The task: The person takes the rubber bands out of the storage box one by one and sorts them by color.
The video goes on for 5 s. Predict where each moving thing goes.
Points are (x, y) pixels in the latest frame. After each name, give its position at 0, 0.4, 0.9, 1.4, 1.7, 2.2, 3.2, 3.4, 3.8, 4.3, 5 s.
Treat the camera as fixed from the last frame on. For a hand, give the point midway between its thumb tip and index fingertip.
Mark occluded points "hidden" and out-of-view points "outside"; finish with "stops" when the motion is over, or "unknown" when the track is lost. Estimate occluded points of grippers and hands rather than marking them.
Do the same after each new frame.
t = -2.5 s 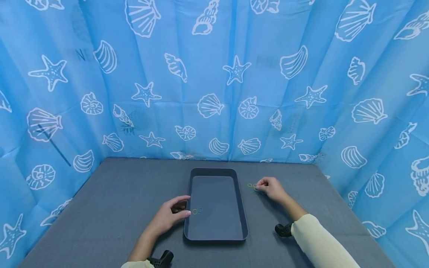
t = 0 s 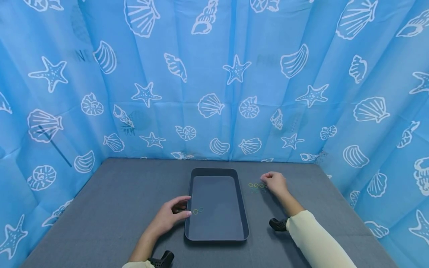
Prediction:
right hand: (267, 179) (254, 175) (238, 175) (223, 182) (215, 189) (206, 196) (203, 206) (203, 207) (203, 207) (203, 207) (205, 200)

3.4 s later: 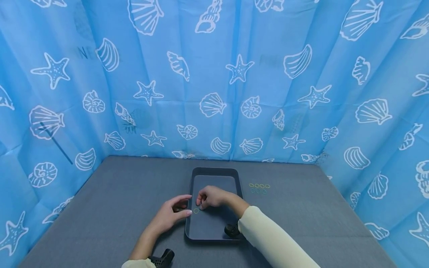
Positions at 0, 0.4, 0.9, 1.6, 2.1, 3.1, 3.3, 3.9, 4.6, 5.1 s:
green rubber band: (201, 208) (201, 208) (201, 208) (202, 201) (212, 193) (237, 182) (241, 183) (252, 186) (263, 190) (270, 193)
right hand: (204, 206) (204, 207) (204, 206) (206, 199) (215, 192) (241, 180) (245, 181) (256, 184) (268, 189) (274, 191)

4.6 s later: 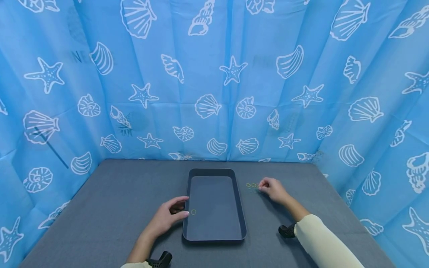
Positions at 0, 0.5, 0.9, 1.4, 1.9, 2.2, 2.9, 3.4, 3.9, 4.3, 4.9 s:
right hand: (264, 188) (270, 190) (271, 190) (271, 188) (265, 181) (256, 178) (234, 181) (219, 187) (206, 192) (200, 198) (196, 206)

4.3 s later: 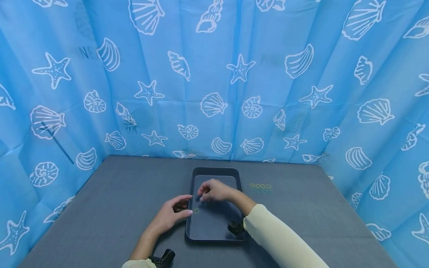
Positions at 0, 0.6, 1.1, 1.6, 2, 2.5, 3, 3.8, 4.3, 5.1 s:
yellow rubber band: (196, 211) (196, 211) (196, 211) (196, 211) (196, 210) (200, 202) (211, 192) (232, 185) (246, 187) (264, 191)
right hand: (204, 197) (200, 206) (199, 209) (201, 211) (201, 208) (205, 200) (216, 190) (237, 183) (251, 185) (269, 189)

